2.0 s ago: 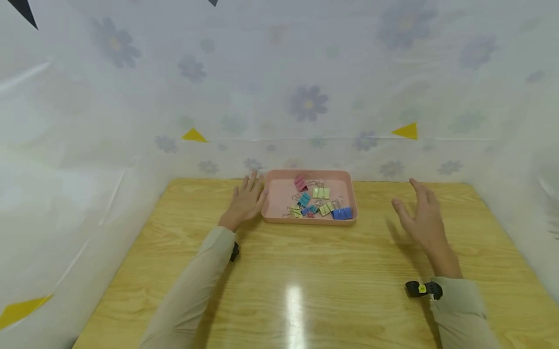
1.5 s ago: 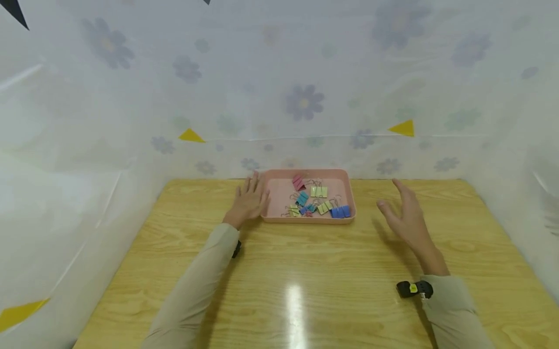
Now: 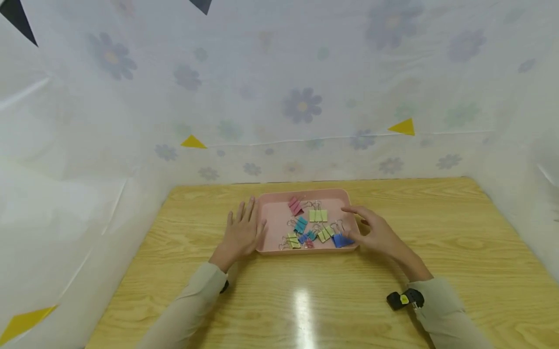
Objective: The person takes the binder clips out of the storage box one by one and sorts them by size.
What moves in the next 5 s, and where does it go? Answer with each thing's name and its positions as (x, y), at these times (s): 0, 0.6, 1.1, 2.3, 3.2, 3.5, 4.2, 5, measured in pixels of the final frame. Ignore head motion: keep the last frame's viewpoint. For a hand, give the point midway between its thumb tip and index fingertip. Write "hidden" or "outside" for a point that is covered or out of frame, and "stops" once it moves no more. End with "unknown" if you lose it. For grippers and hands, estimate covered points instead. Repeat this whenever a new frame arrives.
large blue binder clip: (343, 239) (343, 238) (342, 238) (338, 238) (340, 238) (341, 233) (352, 220) (370, 207)
right hand: (346, 221) (339, 233) (340, 242) (338, 234) (339, 234) (342, 231) (352, 216) (373, 205)

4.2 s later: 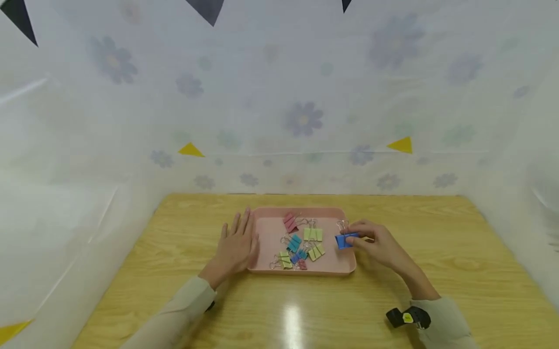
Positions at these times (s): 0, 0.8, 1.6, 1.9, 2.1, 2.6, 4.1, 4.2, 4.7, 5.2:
large blue binder clip: (347, 240) (366, 228) (373, 229) stops
right hand: (347, 237) (370, 226) (379, 224) (376, 226) (376, 227) (376, 227) (373, 214) (369, 214) (354, 220) (339, 223)

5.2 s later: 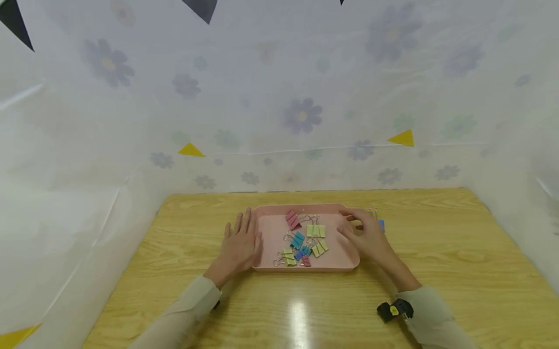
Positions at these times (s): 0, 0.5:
right hand: (342, 219) (328, 219)

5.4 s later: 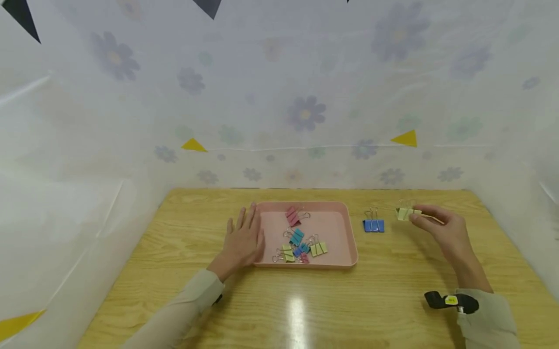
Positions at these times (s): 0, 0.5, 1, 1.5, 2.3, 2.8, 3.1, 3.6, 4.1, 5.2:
large yellow binder clip: (408, 214) (406, 220) (402, 224) stops
right hand: (416, 213) (413, 218) (409, 221) (409, 220) (409, 222) (415, 218) (416, 215) (411, 211) (395, 209) (339, 210)

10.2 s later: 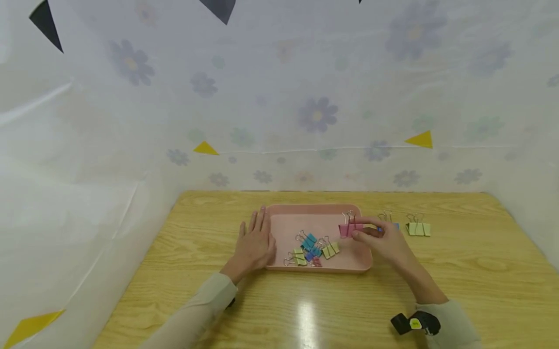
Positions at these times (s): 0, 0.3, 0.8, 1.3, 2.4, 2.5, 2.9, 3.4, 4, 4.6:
large pink binder clip: (350, 230) (361, 226) (383, 218) (406, 211) (453, 203) (458, 203) (458, 211) (456, 221) (449, 226) (450, 226)
right hand: (354, 228) (365, 223) (389, 215) (411, 211) (459, 203) (463, 203) (465, 211) (461, 221) stops

